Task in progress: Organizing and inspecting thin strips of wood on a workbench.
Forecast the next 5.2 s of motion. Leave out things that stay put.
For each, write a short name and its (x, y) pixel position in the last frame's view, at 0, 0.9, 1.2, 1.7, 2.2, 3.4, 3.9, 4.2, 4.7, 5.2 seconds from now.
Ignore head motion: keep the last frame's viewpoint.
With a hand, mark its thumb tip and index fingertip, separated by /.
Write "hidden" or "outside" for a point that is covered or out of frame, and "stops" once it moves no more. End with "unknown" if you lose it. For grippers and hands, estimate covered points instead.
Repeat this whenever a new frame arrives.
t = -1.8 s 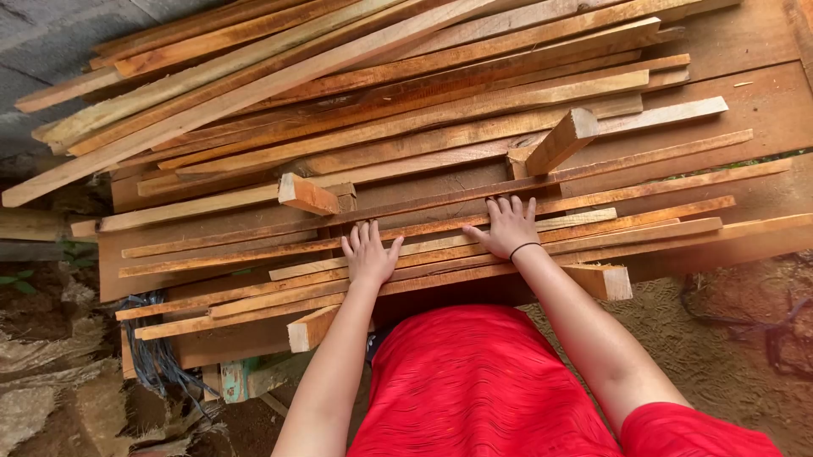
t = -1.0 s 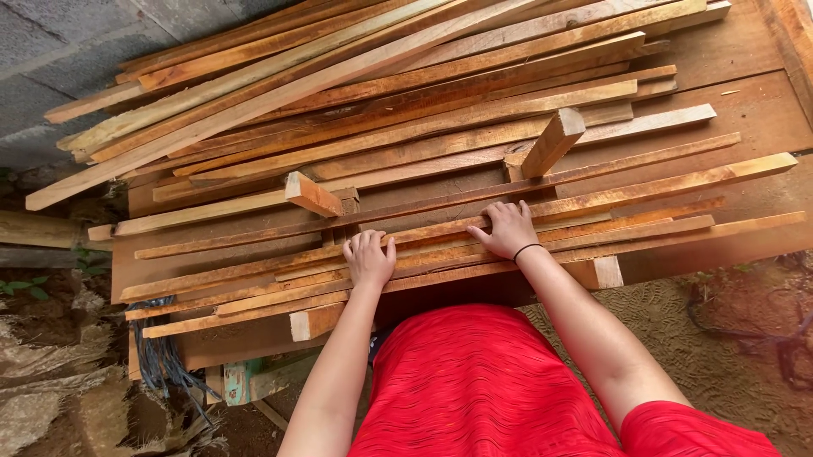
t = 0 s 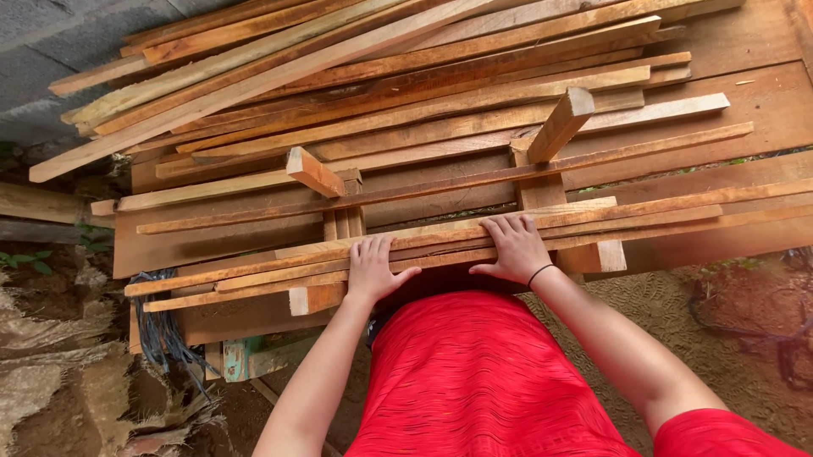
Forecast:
long dark-edged wood strip: (445, 185) (448, 187) (445, 199) (446, 220) (451, 214) (457, 229) (447, 239) (450, 216) (453, 178) (447, 185)
long orange-brown wood strip: (467, 228) (459, 240) (451, 240) (448, 242) (453, 240) (471, 236) (464, 245) (465, 223) (465, 186) (468, 192)
medium-length tan wood strip: (469, 245) (473, 247) (467, 247) (466, 248) (468, 248) (468, 248) (461, 256) (465, 234) (467, 194) (461, 203)
long thin light-orange wood strip: (479, 255) (475, 258) (469, 258) (468, 259) (470, 259) (481, 258) (473, 268) (473, 248) (470, 206) (469, 209)
left hand: (418, 270)/(394, 238) (413, 279)/(394, 239) (413, 272)/(394, 235) (413, 270)/(393, 235) (416, 273)/(395, 235) (357, 276)/(373, 283) (380, 268)/(394, 255) (375, 253)/(390, 236) (382, 227)/(400, 230) (397, 240)/(385, 215)
right hand: (474, 270)/(483, 221) (440, 191)/(443, 181) (439, 199)/(445, 180) (435, 210)/(449, 213) (437, 221)/(442, 212) (456, 272)/(438, 221) (454, 278)/(437, 228) (455, 252)/(434, 205) (449, 218)/(429, 169) (462, 218)/(467, 193)

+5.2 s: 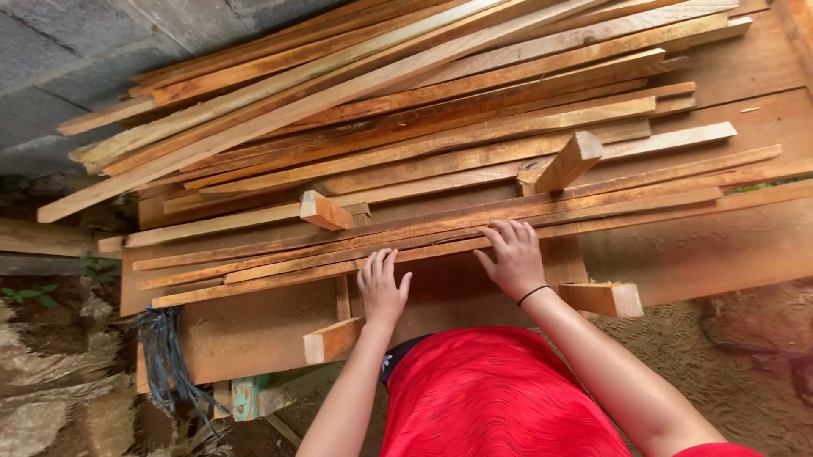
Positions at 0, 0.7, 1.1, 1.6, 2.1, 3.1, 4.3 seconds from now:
long thin light-orange wood strip: (483, 241) (483, 277) (488, 305) stops
left hand: (410, 276)/(397, 251) (401, 305)/(394, 292) (402, 332)/(394, 318) (415, 312)/(399, 308) (427, 288)/(418, 298) (415, 319)/(418, 308) (402, 325)/(408, 312)
right hand: (477, 253)/(481, 229) (509, 283)/(508, 264) (514, 310)/(514, 293) (497, 316)/(496, 289) (484, 281)/(497, 283) (497, 317)/(504, 288) (507, 305)/(507, 291)

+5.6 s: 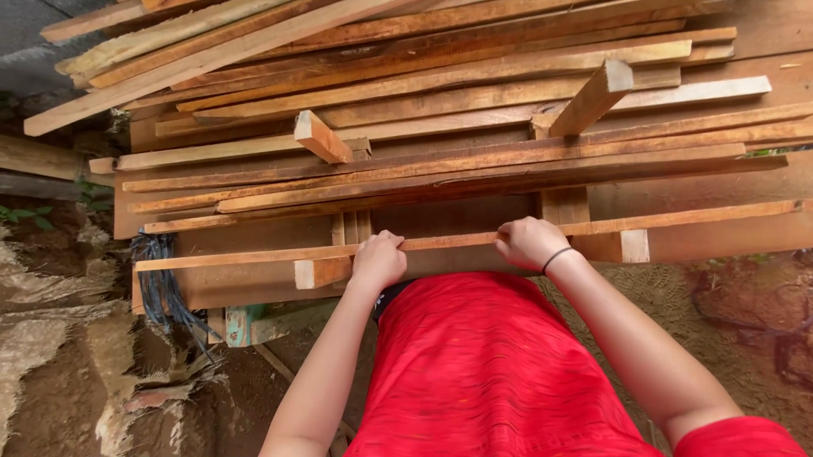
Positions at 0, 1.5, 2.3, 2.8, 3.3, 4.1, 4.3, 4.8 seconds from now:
thin reddish-orange wood strip: hidden (457, 205) (461, 220) (463, 229) (464, 225) (457, 224) stops
left hand: (396, 252)/(402, 242) (403, 219)/(395, 204) (413, 217)/(405, 222) (413, 223)/(405, 232) (415, 226)/(406, 225) (411, 232)/(409, 220) (412, 233)/(410, 223) (416, 226)/(407, 226)
right hand: (497, 242)/(503, 237) (491, 209)/(498, 190) (478, 216)/(493, 214) (479, 225)/(494, 227) (479, 228)/(494, 218) (485, 226)/(491, 213) (487, 228)/(492, 214) (474, 231)/(492, 215)

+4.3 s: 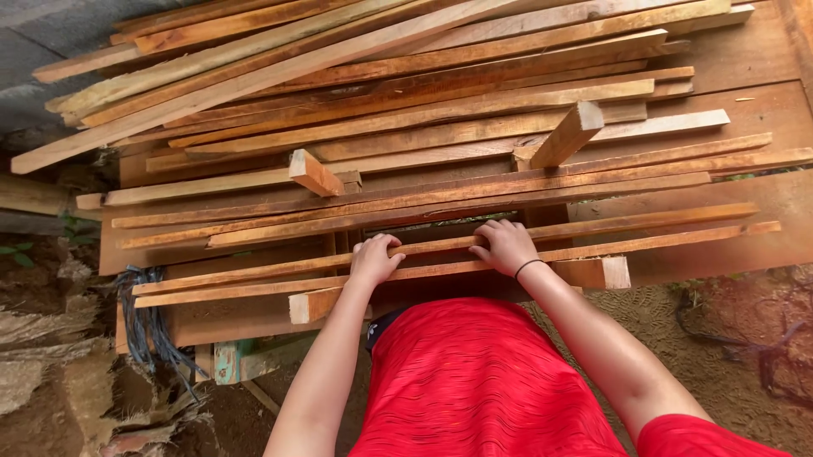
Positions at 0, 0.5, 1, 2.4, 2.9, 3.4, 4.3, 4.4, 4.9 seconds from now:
medium-length tan wood strip: (460, 203) (460, 203) (460, 203) (460, 203) (461, 202) (463, 214) (475, 259) stops
left hand: (401, 256)/(398, 246) (405, 250)/(395, 249) (406, 254)/(398, 243) (415, 273)/(398, 254) (390, 239)/(381, 212) (390, 237)/(385, 222) (390, 283)/(391, 265) (390, 282)/(393, 264) (401, 277)/(393, 258)
right hand: (473, 249)/(478, 235) (461, 252)/(478, 236) (465, 249)/(474, 232) (469, 267)/(476, 240) (474, 219)/(478, 197) (480, 220)/(483, 204) (492, 269)/(491, 253) (494, 268)/(494, 254) (489, 272)/(489, 246)

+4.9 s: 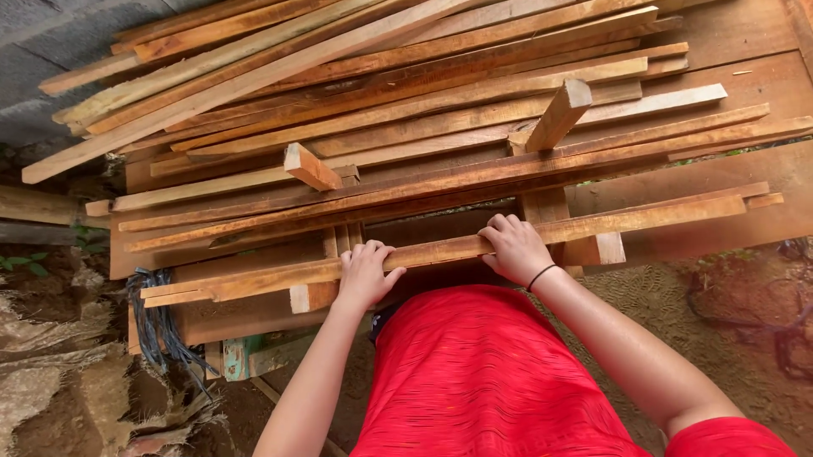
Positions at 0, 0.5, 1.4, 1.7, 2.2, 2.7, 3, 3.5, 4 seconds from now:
medium-length tan wood strip: (476, 245) (461, 254) (467, 247) stops
left hand: (400, 270)/(391, 251) (395, 276)/(390, 264) (402, 266)/(390, 257) (400, 271)/(392, 254) (396, 275)/(398, 261) (394, 278)/(396, 260) (400, 276)/(396, 260) (391, 223)/(382, 209) (381, 230)/(381, 210)
right hand: (487, 261)/(485, 236) (485, 263)/(483, 246) (469, 263)/(476, 240) (472, 256)/(475, 237) (479, 262)/(474, 247) (482, 264)/(475, 247) (476, 263)/(472, 246) (469, 217)/(474, 193) (467, 211)/(474, 192)

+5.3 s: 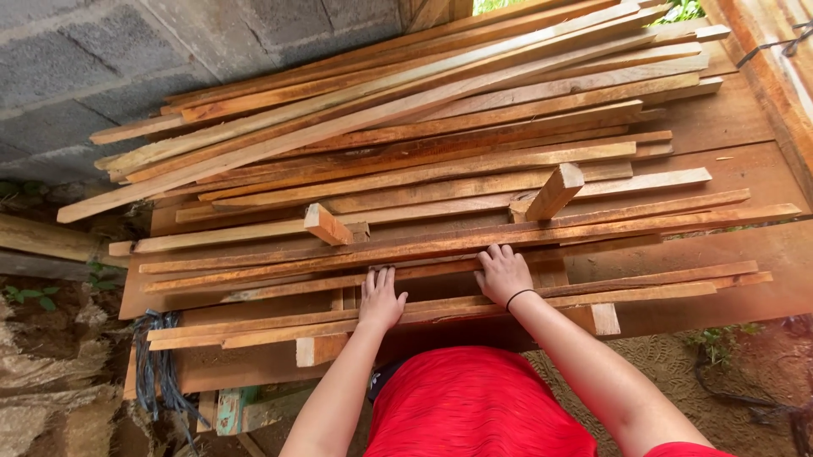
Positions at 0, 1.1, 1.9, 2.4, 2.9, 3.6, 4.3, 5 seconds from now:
wood strip with tapered end: (442, 268) (440, 274) (443, 289) (445, 298) (456, 304) (451, 299) (442, 300) (443, 306)
left hand: (405, 294)/(391, 271) (403, 286)/(391, 275) (400, 287)/(395, 289) (403, 299)/(396, 291) (411, 322)/(405, 301) (414, 309)/(404, 294) (417, 314)/(409, 298) (428, 335)/(415, 303)
right hand: (478, 273)/(483, 259) (477, 274)/(486, 262) (476, 278)/(485, 278) (478, 289)/(482, 282) (480, 318)/(482, 295) (474, 308)/(479, 291) (467, 306)/(468, 289) (472, 331)/(468, 295)

